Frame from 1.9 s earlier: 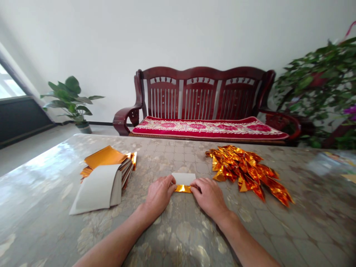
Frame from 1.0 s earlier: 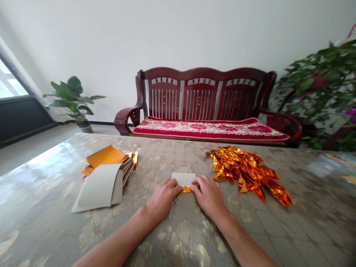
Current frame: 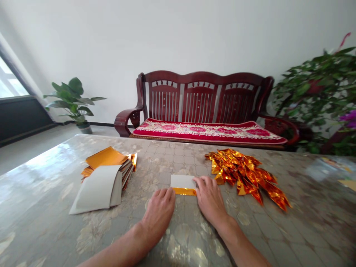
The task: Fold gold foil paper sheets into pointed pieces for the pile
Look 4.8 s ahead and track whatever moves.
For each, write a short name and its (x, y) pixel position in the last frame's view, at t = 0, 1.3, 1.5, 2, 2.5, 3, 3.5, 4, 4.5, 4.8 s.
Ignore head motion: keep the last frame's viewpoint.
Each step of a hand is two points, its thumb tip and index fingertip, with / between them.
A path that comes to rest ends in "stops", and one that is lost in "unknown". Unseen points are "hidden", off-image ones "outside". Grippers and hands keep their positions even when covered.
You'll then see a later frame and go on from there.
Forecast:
gold foil paper sheet with white back: (183, 185) (177, 193) (177, 193) (178, 192) (177, 193) (178, 193) (180, 198) (178, 198) (180, 195) (180, 194)
left hand: (170, 202)/(175, 197) (173, 185)/(179, 181) (174, 185)/(179, 179) (173, 192)/(180, 179) (172, 197)/(182, 180) (172, 197)/(181, 180) (169, 192)/(179, 180) (173, 189)/(177, 189) (173, 196)/(179, 194) (177, 203)/(181, 195)
right hand: (198, 187)/(194, 179) (182, 202)/(173, 203) (182, 203)/(173, 202) (181, 201)/(174, 201) (182, 200)/(175, 202) (183, 200)/(177, 202) (193, 192)/(181, 187) (187, 193)/(181, 192) (184, 203)/(183, 194) (183, 196)/(184, 196)

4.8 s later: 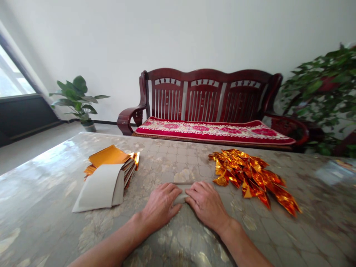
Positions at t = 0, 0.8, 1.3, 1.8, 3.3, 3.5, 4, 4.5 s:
left hand: (180, 204)/(184, 196) (176, 190)/(175, 195) (177, 188)/(170, 191) (174, 188)/(170, 190) (173, 187)/(168, 190) (173, 186)/(167, 190) (173, 187)/(167, 185) (175, 187)/(175, 191)
right hand: (186, 197)/(187, 197) (192, 187)/(193, 191) (195, 189)/(193, 193) (194, 186)/(192, 190) (195, 186)/(196, 190) (196, 186)/(196, 190) (195, 186)/(196, 188) (196, 187)/(197, 184)

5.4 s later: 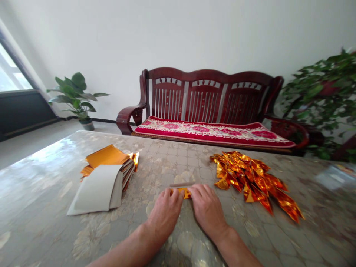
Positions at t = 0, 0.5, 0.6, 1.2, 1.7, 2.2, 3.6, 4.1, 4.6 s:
left hand: (176, 205)/(182, 196) (171, 210)/(177, 194) (170, 211)/(175, 195) (167, 210)/(175, 195) (166, 210)/(174, 196) (172, 205)/(179, 205) (168, 196)/(178, 194) (175, 196)/(176, 200) (168, 197)/(176, 199)
right hand: (192, 194)/(187, 191) (181, 217)/(182, 191) (183, 217)/(183, 191) (189, 215)/(188, 190) (189, 211)/(192, 187) (185, 202)/(183, 203) (184, 195)/(183, 199) (183, 196)/(184, 201) (181, 196)/(182, 201)

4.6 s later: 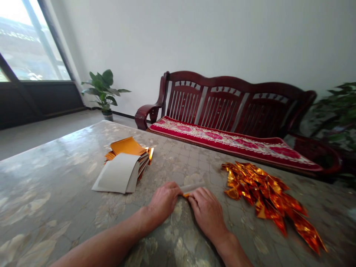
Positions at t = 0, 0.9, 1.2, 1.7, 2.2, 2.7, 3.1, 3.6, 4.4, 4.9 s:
left hand: (177, 194)/(185, 197) (175, 192)/(183, 193) (176, 192)/(183, 194) (175, 192)/(183, 194) (176, 191)/(183, 194) (176, 191)/(183, 194) (177, 191)/(183, 194) (179, 192)/(182, 196) (181, 190)/(180, 192) (181, 190)/(180, 193)

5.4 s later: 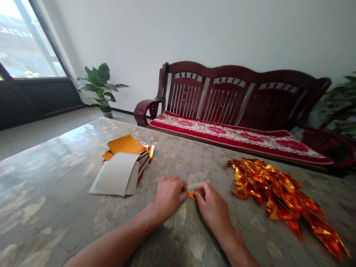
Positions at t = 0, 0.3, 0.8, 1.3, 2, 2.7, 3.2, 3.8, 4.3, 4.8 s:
gold foil paper sheet with white back: (191, 190) (192, 191) (194, 192) (195, 191) (196, 192) (196, 192) (197, 194) (199, 193) (199, 196) (199, 201)
left hand: (185, 191)/(184, 193) (187, 191)/(187, 192) (190, 203)/(189, 203) (190, 203)/(192, 201) (188, 202)/(196, 198) (191, 207)/(195, 202) (191, 211)/(194, 207) (199, 218)/(200, 213) (199, 213)/(201, 208) (202, 219)/(204, 215)
right hand: (199, 192)/(198, 194) (199, 192)/(197, 193) (200, 194)/(197, 192) (201, 197)/(200, 195) (203, 196)/(196, 194) (202, 197)/(200, 199) (209, 196)/(204, 189) (212, 191)/(211, 182) (204, 190)/(204, 186) (204, 190)/(203, 190)

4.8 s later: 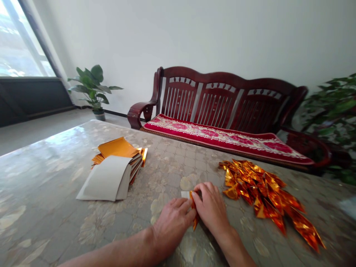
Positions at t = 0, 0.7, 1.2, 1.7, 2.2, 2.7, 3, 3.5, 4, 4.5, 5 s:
gold foil paper sheet with white back: (191, 202) (194, 204) (194, 205) (194, 209) (194, 211) (193, 213) (193, 213) (193, 214) (193, 214) (191, 213) (191, 213)
left hand: (194, 220)/(195, 217) (195, 224)/(196, 218) (196, 223)/(196, 219) (193, 229)/(192, 209) (193, 228)/(192, 211) (193, 227)/(192, 210) (193, 228)/(192, 210) (193, 229)/(192, 210) (193, 228)/(191, 210) (193, 225)/(189, 207) (194, 225)/(191, 200)
right hand: (196, 191)/(195, 192) (200, 193)/(198, 195) (195, 194)/(196, 195) (195, 195)/(194, 198) (195, 196)/(192, 200) (195, 199)/(191, 199) (195, 198)/(189, 198) (194, 199)/(190, 200) (193, 200)/(190, 201) (194, 201)/(190, 203) (197, 201)/(192, 204)

